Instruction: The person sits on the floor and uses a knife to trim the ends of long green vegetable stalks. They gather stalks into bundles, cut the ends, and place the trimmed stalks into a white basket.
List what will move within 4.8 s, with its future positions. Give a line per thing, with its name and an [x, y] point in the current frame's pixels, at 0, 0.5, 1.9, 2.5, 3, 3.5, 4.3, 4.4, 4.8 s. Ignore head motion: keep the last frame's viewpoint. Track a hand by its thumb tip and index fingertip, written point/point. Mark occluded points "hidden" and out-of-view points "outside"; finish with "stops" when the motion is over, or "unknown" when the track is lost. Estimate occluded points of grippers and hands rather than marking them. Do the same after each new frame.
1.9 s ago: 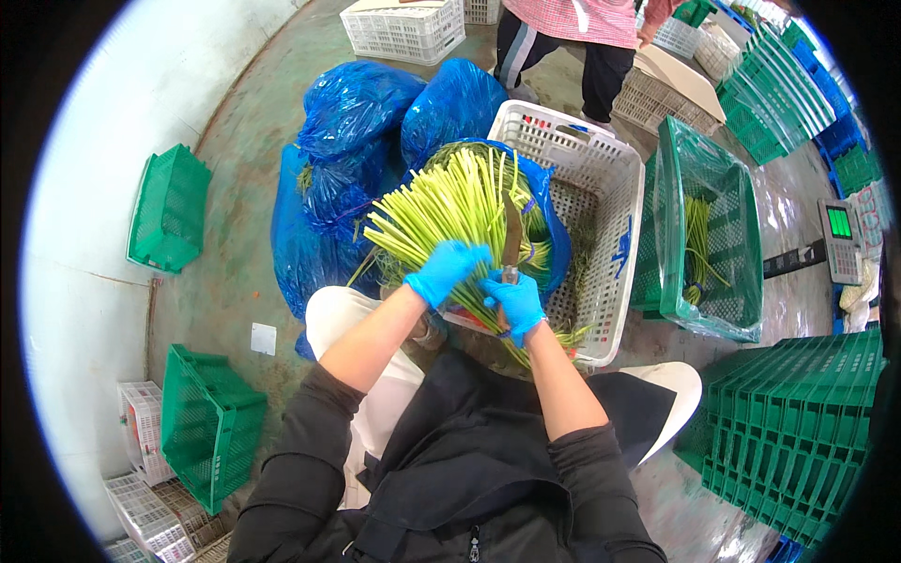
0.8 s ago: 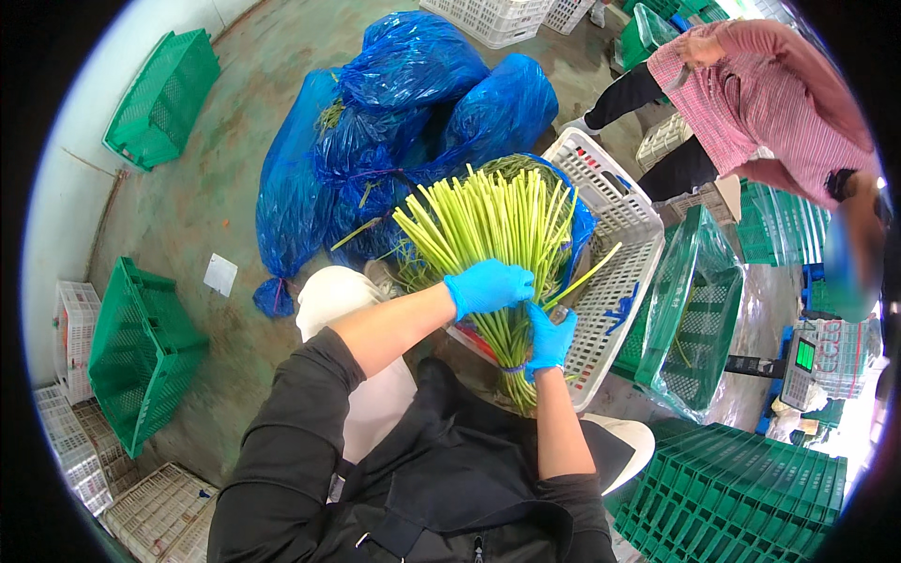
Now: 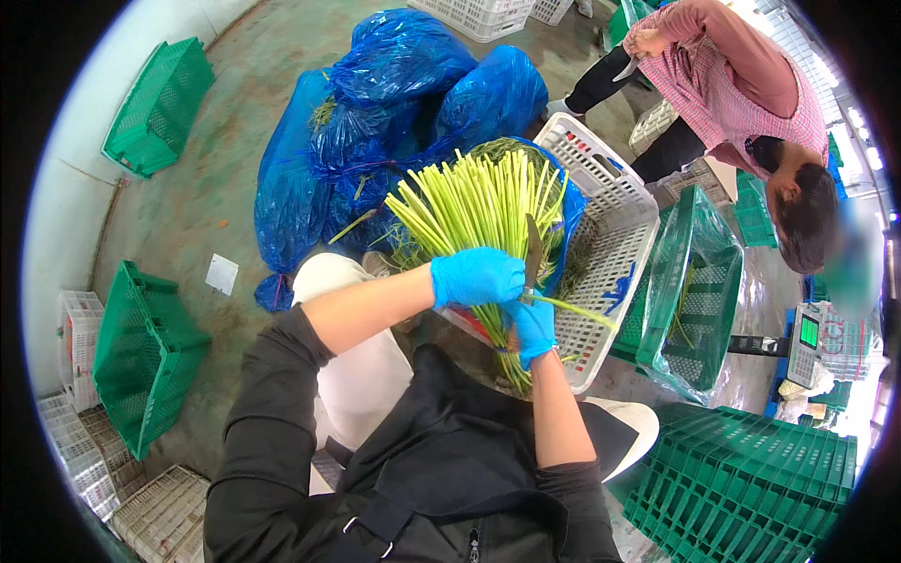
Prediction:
curved knife with wooden handle: [531, 274] [532, 281] [526, 276] [526, 281] [533, 288] [531, 278] [547, 284] [553, 293] [554, 282]
left hand: [505, 291]/[509, 288] [414, 145]/[413, 144] [513, 251]/[514, 249] [508, 245]/[515, 251] [489, 183]/[497, 191] [528, 237]/[543, 238] [457, 154]/[461, 157] [376, 120]/[378, 126] [478, 222]/[498, 193]
right hand: [505, 300]/[509, 293] [510, 293]/[514, 291] [509, 279]/[511, 277] [510, 280]/[508, 280] [514, 284]/[513, 284] [528, 262]/[524, 259] [545, 268]/[538, 266] [556, 270]/[549, 268] [544, 268]/[544, 272]

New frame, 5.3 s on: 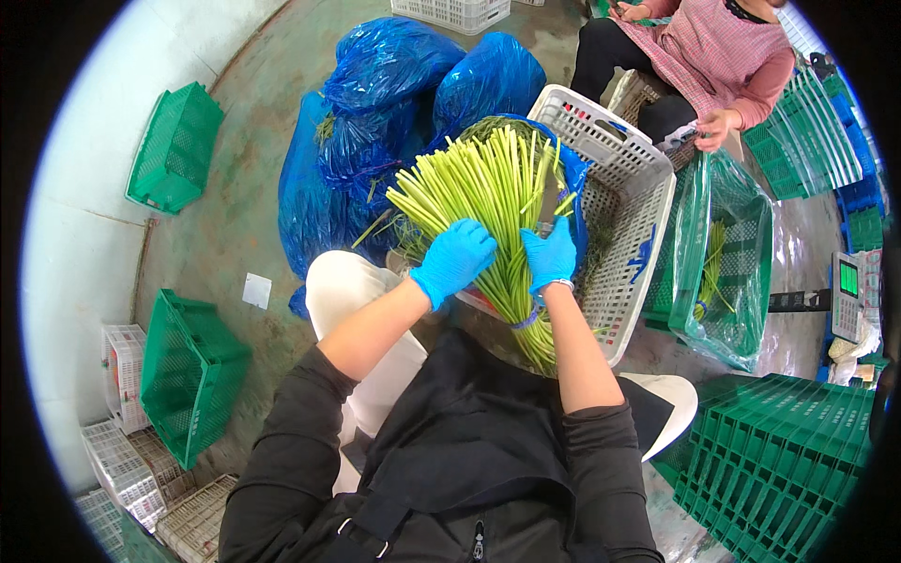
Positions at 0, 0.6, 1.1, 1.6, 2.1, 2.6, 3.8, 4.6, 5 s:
curved knife with wooden handle: [545, 225] [544, 253] [551, 263] [552, 266] [564, 264] [533, 273] [527, 258] [527, 267] [537, 267]
left hand: [491, 256]/[488, 250] [506, 263]/[519, 229] [509, 278]/[509, 258] [515, 291]/[509, 276] [511, 271]/[508, 264] [500, 254]/[496, 251] [504, 260]/[501, 254] [507, 274]/[508, 271] [457, 204]/[451, 201]
right hand: [521, 232]/[548, 223] [522, 262]/[543, 249] [528, 266]/[535, 256] [532, 266]/[536, 259] [537, 266]/[545, 264] [512, 280]/[510, 281] [511, 266]/[512, 269] [504, 278]/[509, 271] [512, 276]/[517, 271]

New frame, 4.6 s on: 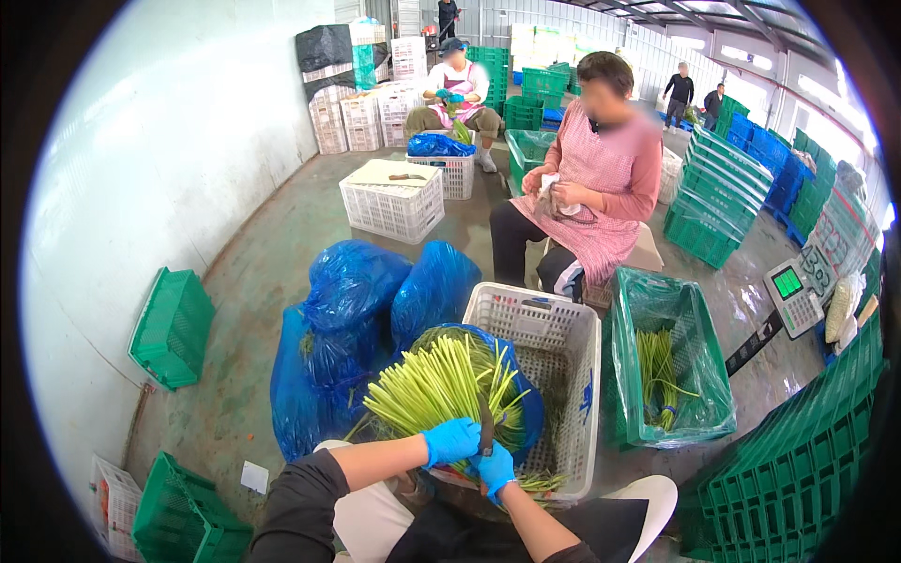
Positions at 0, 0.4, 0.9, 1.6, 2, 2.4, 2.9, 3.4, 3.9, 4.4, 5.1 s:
curved knife with wooden handle: [487, 441] [493, 438] [495, 438] [502, 441] [490, 436] [495, 435] [488, 438] [491, 437] [484, 437] [493, 432] [509, 431]
left hand: [470, 449]/[470, 447] [415, 401]/[410, 399] [357, 351]/[360, 349] [342, 303]/[347, 306] [459, 429]/[459, 423] [475, 444]/[472, 440] [447, 430]/[446, 429] [361, 336]/[360, 336] [440, 408]/[442, 414] [458, 443]/[468, 434] [369, 359]/[372, 362]
right hand: [469, 454]/[473, 447] [474, 450]/[478, 445] [476, 450]/[478, 443] [481, 450]/[486, 442] [477, 444]/[486, 445] [475, 446]/[483, 438] [469, 447]/[478, 443] [476, 442]/[484, 441] [467, 448]/[480, 440] [473, 442]/[481, 443] [488, 437]/[498, 430]

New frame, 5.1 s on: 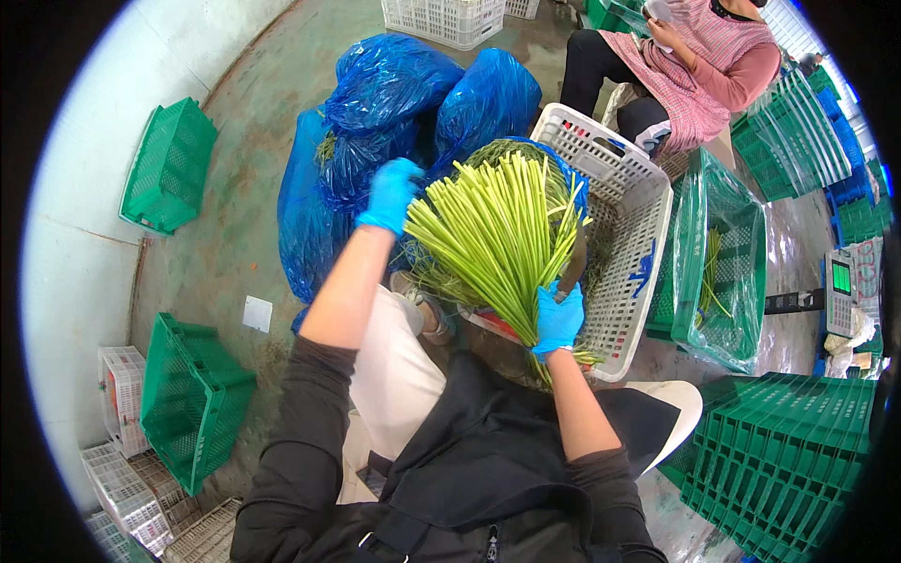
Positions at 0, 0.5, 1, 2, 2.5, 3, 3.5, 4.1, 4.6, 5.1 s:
curved knife with wooden handle: [566, 284] [537, 272] [553, 288] [534, 284] [549, 286] [540, 287] [548, 293] [542, 282] [540, 285] [523, 284]
left hand: [412, 169]/[416, 173] [496, 245]/[496, 258] [530, 289]/[531, 288] [497, 288]/[489, 282] [516, 300]/[510, 301] [516, 290]/[514, 294] [278, 105]/[278, 89] [483, 252]/[483, 242] [495, 291]/[493, 288] [434, 229]/[435, 225]
right hand: [542, 286]/[553, 279] [519, 284]/[528, 281] [530, 293]/[537, 293] [516, 299]/[539, 277] [524, 296]/[534, 283] [516, 301]/[530, 285] [521, 305]/[535, 296] [521, 293]/[547, 279] [517, 295]/[540, 285] [503, 299]/[528, 287]

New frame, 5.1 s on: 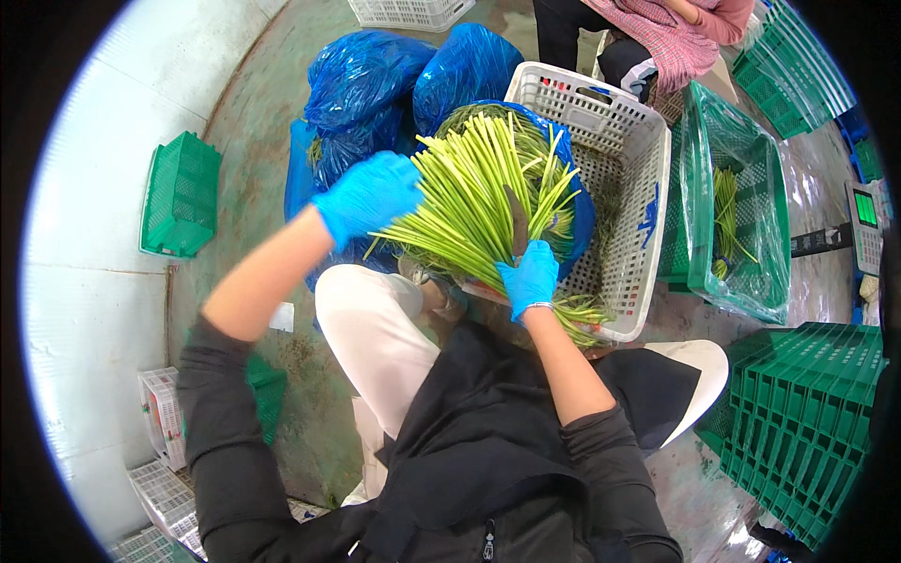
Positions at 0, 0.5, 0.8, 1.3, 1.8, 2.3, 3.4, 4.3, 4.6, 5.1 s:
curved knife with wooden handle: [518, 248] [527, 250] [538, 250] [509, 253] [579, 253] [577, 254] [554, 261] [552, 272] [547, 266] [546, 260]
left hand: [404, 205]/[404, 201] [315, 151]/[316, 121] [457, 238]/[462, 224] [466, 259]/[467, 254] [372, 156]/[366, 166] [528, 261]/[525, 234] [493, 263]/[504, 242] [537, 235]/[529, 229] [536, 221]/[534, 227] [500, 177]/[503, 181]
right hand: [500, 266]/[524, 251] [507, 262]/[534, 251] [514, 262]/[534, 246] [486, 263]/[489, 255] [558, 240]/[562, 243] [555, 247]/[555, 244] [533, 249]/[540, 250] [534, 262]/[536, 244] [522, 253]/[534, 235] [521, 256]/[534, 244]

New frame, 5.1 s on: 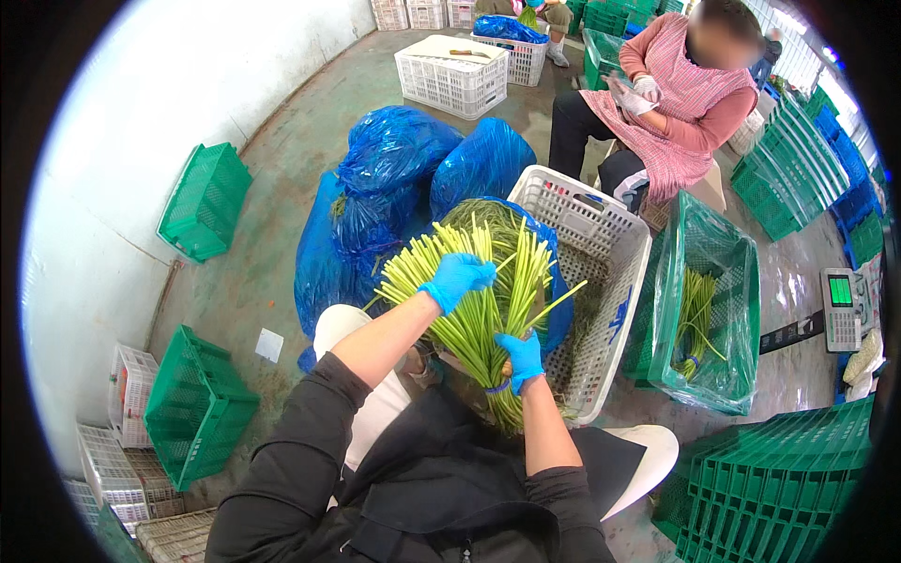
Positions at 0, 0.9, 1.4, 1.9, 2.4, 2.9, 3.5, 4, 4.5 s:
left hand: [490, 265]/[493, 269] [499, 287]/[508, 280] [497, 302]/[505, 287] [491, 289]/[494, 287] [484, 318]/[487, 308] [498, 366]/[496, 359] [498, 343]/[488, 350] [480, 290]/[474, 294] [434, 189]/[436, 189]
right hand: [498, 338]/[511, 330] [499, 338]/[509, 321] [497, 338]/[508, 320] [496, 335]/[508, 322] [509, 338]/[514, 328] [516, 341]/[520, 333] [491, 363]/[500, 350] [497, 358]/[508, 348] [505, 357]/[516, 346]

